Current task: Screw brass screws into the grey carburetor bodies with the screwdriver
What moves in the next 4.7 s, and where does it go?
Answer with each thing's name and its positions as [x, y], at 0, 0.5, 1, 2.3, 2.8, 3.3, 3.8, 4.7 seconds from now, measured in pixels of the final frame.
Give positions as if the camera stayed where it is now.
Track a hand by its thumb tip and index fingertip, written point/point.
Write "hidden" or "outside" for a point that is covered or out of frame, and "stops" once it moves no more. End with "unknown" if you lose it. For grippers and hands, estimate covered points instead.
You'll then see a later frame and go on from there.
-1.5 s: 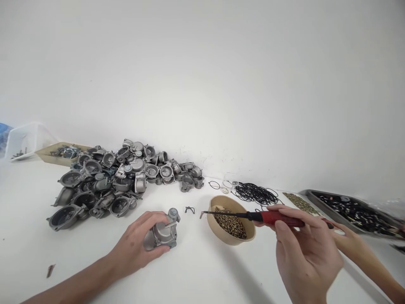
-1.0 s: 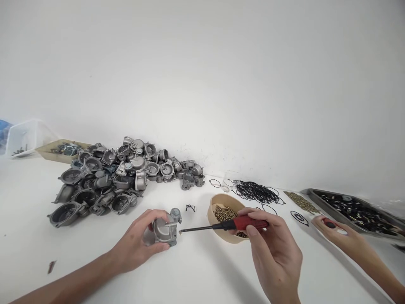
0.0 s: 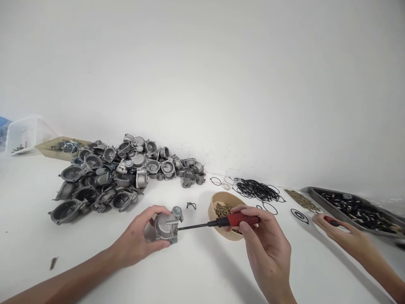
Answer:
red-handled screwdriver: [223, 222] [224, 222] [223, 224] [224, 224] [224, 221] [210, 220] [186, 216] [184, 215]
brass screw: [177, 230] [178, 229] [178, 231] [178, 233] [182, 229] [185, 251] [168, 239] [166, 238]
left hand: [165, 240]/[169, 216] [165, 240]/[169, 217] [165, 241]/[169, 216] [165, 241]/[169, 217] [164, 242]/[169, 217] [159, 255]/[168, 224] [161, 254]/[167, 224] [161, 251]/[166, 224]
right hand: [244, 219]/[242, 213] [245, 219]/[243, 213] [245, 220]/[242, 214] [247, 220]/[242, 215] [243, 217]/[242, 209] [221, 205]/[219, 184] [196, 206]/[192, 189] [195, 205]/[184, 189]

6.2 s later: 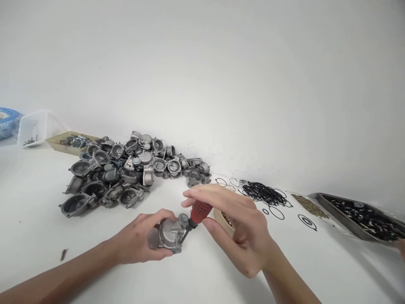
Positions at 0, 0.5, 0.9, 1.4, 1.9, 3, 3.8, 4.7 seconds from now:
right hand: [205, 216]/[188, 196] [200, 219]/[190, 201] [200, 219]/[190, 197] [200, 214]/[193, 188] [199, 212]/[195, 185] [201, 217]/[195, 200] [204, 218]/[192, 195] [190, 219]/[192, 193]

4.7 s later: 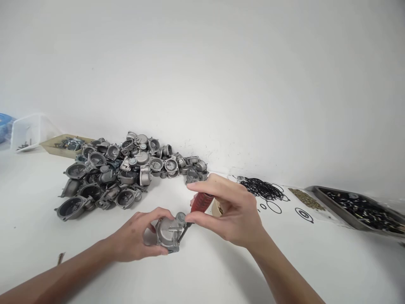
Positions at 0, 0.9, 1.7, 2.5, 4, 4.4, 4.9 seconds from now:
red-handled screwdriver: [193, 216] [193, 210] [191, 215] [207, 202] [184, 221] [183, 221] [178, 218]
left hand: [164, 250]/[173, 222] [164, 247]/[171, 220] [164, 244]/[171, 218] [167, 244]/[166, 214] [163, 245]/[168, 214] stops
right hand: [185, 215]/[186, 189] [191, 203]/[185, 185] [196, 208]/[186, 190] [212, 199]/[210, 180] [189, 218]/[183, 193] [190, 218]/[176, 192] [179, 219]/[170, 196]

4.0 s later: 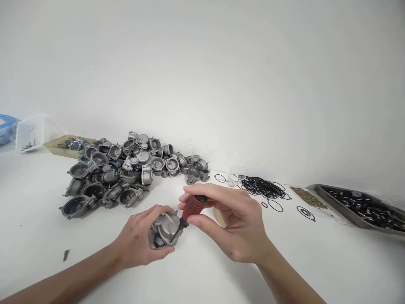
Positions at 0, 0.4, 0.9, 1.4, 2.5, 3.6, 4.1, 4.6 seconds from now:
red-handled screwdriver: [186, 218] [185, 218] [180, 215] [181, 216] [182, 213] [202, 216] [208, 230] [208, 225]
left hand: [165, 243]/[170, 213] [168, 245]/[171, 210] [167, 241]/[172, 210] [167, 240]/[173, 210] [168, 241]/[174, 211] [159, 246]/[170, 201] [164, 259]/[171, 198] [167, 246]/[171, 217]
right hand: [191, 215]/[184, 191] [192, 215]/[178, 189] [180, 216]/[172, 193] [183, 221]/[169, 199] [183, 215]/[172, 192] [205, 215]/[213, 208] [212, 227]/[221, 224] [212, 219]/[215, 219]

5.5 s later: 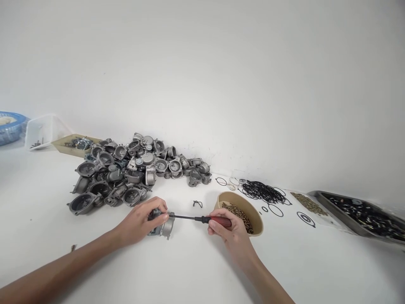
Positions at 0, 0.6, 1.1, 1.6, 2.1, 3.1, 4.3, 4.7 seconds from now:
grey carburetor body: [161, 223] [162, 219] [163, 222] [164, 227] [164, 228] [162, 214] [190, 238] [281, 206]
red-handled screwdriver: [204, 220] [204, 219] [207, 218] [208, 218] [209, 222] [212, 225] [200, 216] [200, 216]
left hand: [166, 212]/[162, 217] [161, 243]/[166, 208] [163, 243]/[168, 211] [165, 246]/[171, 215] [162, 240]/[170, 219] [160, 216]/[167, 212] [185, 249]/[189, 233] [145, 190]/[170, 189]
right hand: [209, 219]/[209, 218] [208, 218]/[207, 220] [210, 221]/[212, 216] [216, 213]/[214, 220] [217, 216]/[214, 225] [219, 220]/[216, 226] [179, 254]/[195, 211] [263, 207]/[299, 184]

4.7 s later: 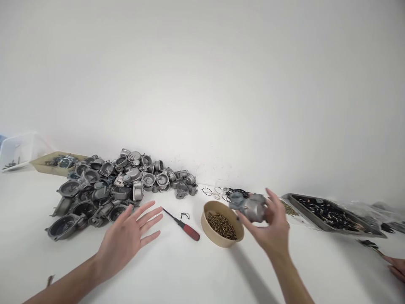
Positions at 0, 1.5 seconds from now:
grey carburetor body: [251, 208] [279, 225]
left hand: [131, 204]/[156, 201] [131, 202]/[161, 207]
right hand: [237, 211]/[263, 188] [265, 215]/[284, 210]

